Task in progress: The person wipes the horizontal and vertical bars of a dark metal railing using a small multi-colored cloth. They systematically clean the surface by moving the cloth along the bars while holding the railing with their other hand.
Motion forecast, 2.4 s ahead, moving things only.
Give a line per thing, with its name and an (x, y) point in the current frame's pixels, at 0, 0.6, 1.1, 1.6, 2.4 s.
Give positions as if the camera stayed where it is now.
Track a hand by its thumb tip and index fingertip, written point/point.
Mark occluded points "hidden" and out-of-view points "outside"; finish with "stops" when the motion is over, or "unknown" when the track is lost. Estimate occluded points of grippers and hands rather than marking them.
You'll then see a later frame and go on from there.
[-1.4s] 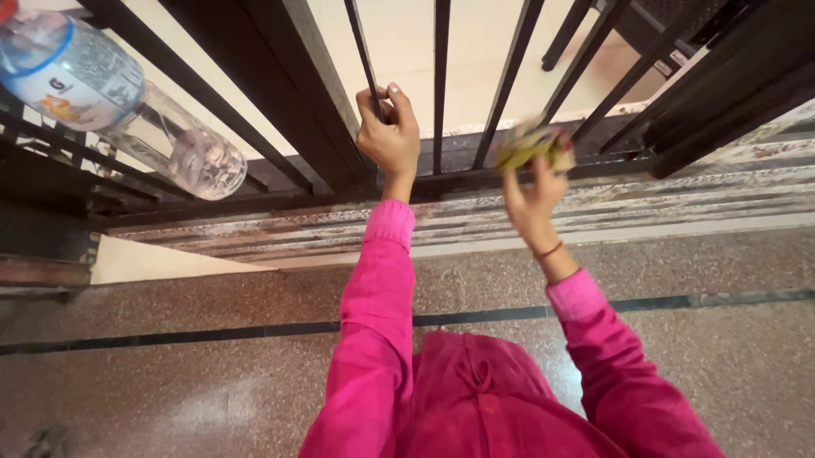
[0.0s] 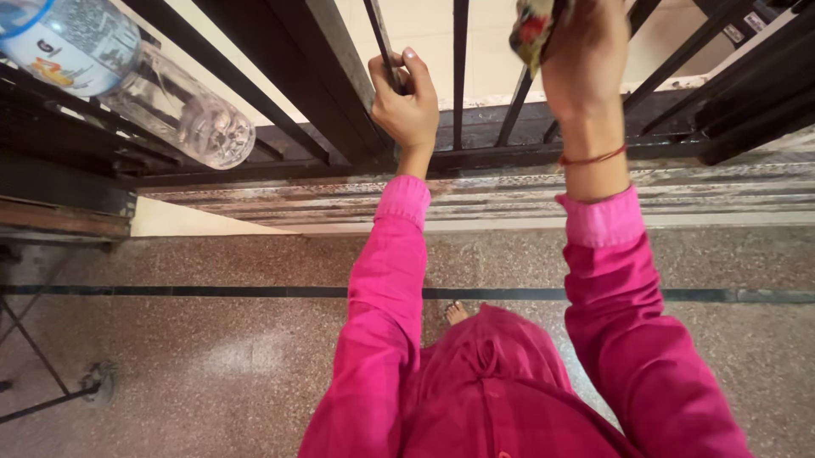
small multi-colored cloth: (534, 31) (532, 143) (483, 22) (482, 142) (524, 238)
right hand: outside (519, 151)/(522, 146) (521, 24)/(518, 16) (486, 162)/(482, 149) (535, 243)/(537, 226)

